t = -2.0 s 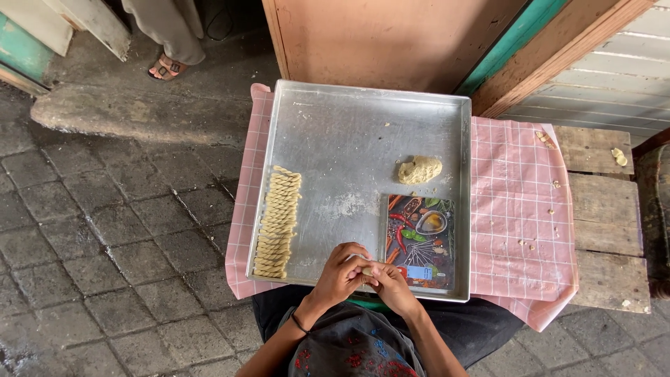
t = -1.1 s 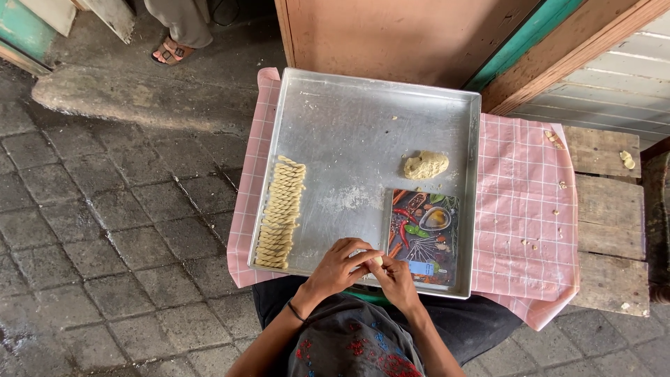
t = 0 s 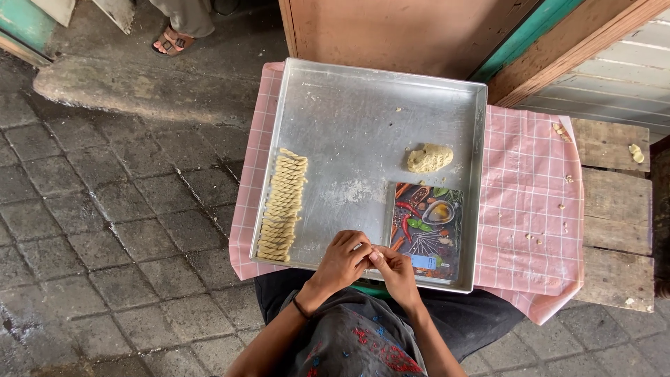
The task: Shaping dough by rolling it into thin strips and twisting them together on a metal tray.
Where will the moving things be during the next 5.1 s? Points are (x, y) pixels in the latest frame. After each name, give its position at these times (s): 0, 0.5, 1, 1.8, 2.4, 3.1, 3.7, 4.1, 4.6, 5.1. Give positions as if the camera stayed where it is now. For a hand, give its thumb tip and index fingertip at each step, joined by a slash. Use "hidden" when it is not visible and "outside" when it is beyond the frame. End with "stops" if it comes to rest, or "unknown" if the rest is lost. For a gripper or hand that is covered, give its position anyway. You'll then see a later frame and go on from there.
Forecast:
left hand: (377, 256)/(366, 260) (379, 261)/(373, 254) (374, 266)/(375, 252) (370, 264)/(374, 254) (370, 264)/(374, 255) (376, 275)/(378, 257) (372, 260)/(362, 256) (365, 245)/(379, 245) (378, 250)/(382, 248) (372, 245)/(385, 252)
right hand: (368, 252)/(359, 249) (377, 249)/(366, 263) (366, 251)/(360, 262) (364, 251)/(360, 267) (368, 254)/(368, 274) (368, 258)/(367, 279) (370, 257)/(368, 251) (379, 245)/(369, 242) (375, 247)/(360, 239) (383, 247)/(364, 233)

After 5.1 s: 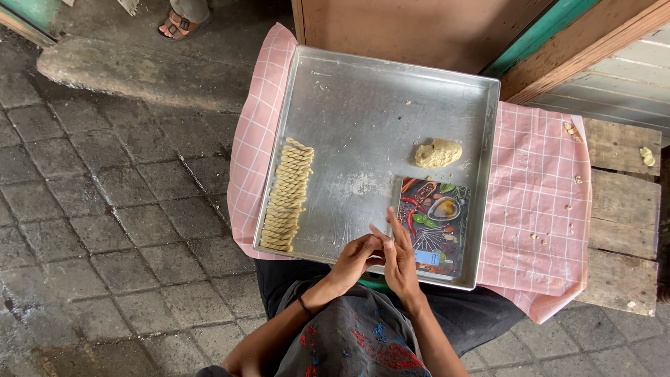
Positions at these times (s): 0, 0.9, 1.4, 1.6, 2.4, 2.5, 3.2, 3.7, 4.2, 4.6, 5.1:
small piece of dough: hidden (394, 244) (397, 246) (394, 247) (381, 248) hidden hidden hidden hidden (383, 244) (382, 248)
left hand: (378, 237)/(390, 245) (369, 244)/(381, 227) (396, 256)/(390, 222) (397, 255)/(408, 239) (381, 251)/(386, 239) (379, 247)/(384, 237) (382, 247)/(391, 235) (386, 251)/(390, 237) (382, 252)/(386, 238) (381, 250)/(390, 235) (388, 260)/(389, 236)
right hand: (389, 239)/(370, 225) (396, 246)/(382, 226) (415, 222)/(395, 212) (420, 222)/(389, 207) (382, 238)/(374, 254) (375, 238)/(366, 244) (381, 242)/(368, 245) (381, 241)/(368, 248) (375, 246)/(363, 250) (379, 244)/(370, 250) (388, 241)/(369, 248)

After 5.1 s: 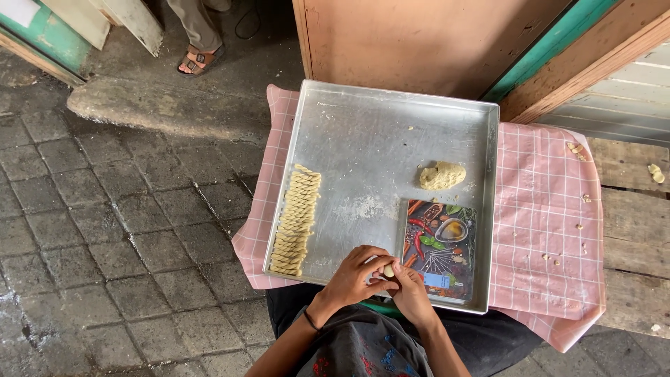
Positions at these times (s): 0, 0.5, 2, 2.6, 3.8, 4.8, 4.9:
left hand: (394, 284)/(394, 260) (391, 274)/(397, 257) (381, 303)/(389, 240) (398, 294)/(413, 233) (394, 310)/(410, 243) (384, 263)/(426, 245) (392, 306)/(401, 241)
right hand: (394, 264)/(376, 272) (385, 265)/(376, 276) (382, 300)/(397, 234) (371, 331)/(364, 258) (371, 328)/(368, 256) (380, 323)/(374, 248) (368, 338)/(362, 259)

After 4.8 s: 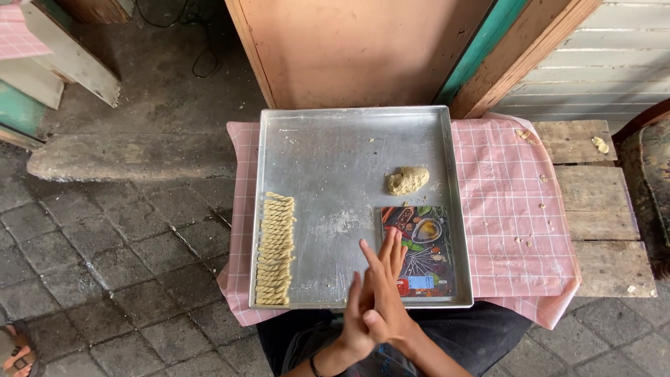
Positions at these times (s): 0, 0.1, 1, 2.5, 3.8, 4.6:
left hand: (357, 275)/(395, 250) (365, 317)/(370, 250) (380, 309)/(384, 252) (353, 302)/(365, 251) (347, 307)/(358, 267) (325, 318)/(337, 306)
right hand: (358, 335)/(345, 262) (348, 353)/(335, 275) (363, 321)/(360, 251) (334, 315)/(325, 260) (342, 328)/(335, 265) (364, 287)/(368, 254)

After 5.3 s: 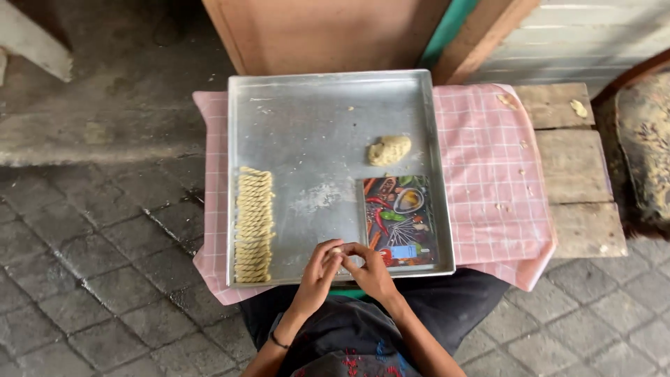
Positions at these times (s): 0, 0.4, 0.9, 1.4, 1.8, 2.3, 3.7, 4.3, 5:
small piece of dough: (337, 251) (340, 254) (342, 261) (341, 262) (342, 264) stops
left hand: (338, 259)/(344, 240) (343, 262)/(345, 248) (344, 267)/(345, 255) stops
right hand: (339, 255)/(333, 252) (344, 251)/(342, 266) (339, 259)/(337, 267) (338, 260)/(336, 267) (339, 264)/(339, 268) (338, 266)/(338, 261) (338, 267)/(337, 269) stops

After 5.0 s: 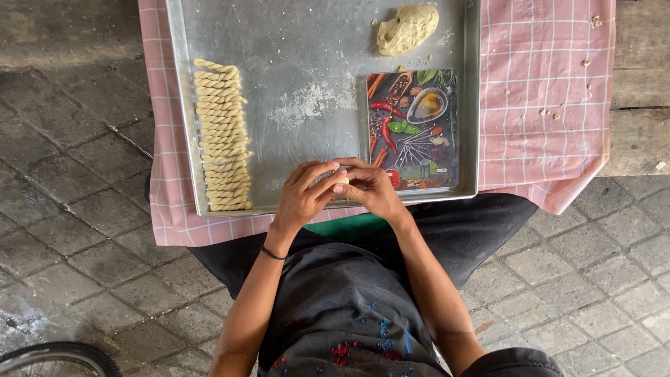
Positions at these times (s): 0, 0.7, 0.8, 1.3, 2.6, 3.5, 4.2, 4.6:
left hand: (341, 183)/(346, 172) (341, 183)/(346, 171) (343, 182)/(348, 172) (342, 183)/(347, 171) (344, 185)/(350, 174) (345, 196)/(352, 183) (348, 193)/(349, 183) (349, 192)/(344, 183)
right hand: (333, 189)/(333, 186) (333, 190)/(332, 182) (333, 189)/(332, 183) (331, 192)/(329, 182) (334, 195)/(331, 190) (330, 199)/(330, 198) (333, 196)/(331, 197) (343, 179)/(335, 192)

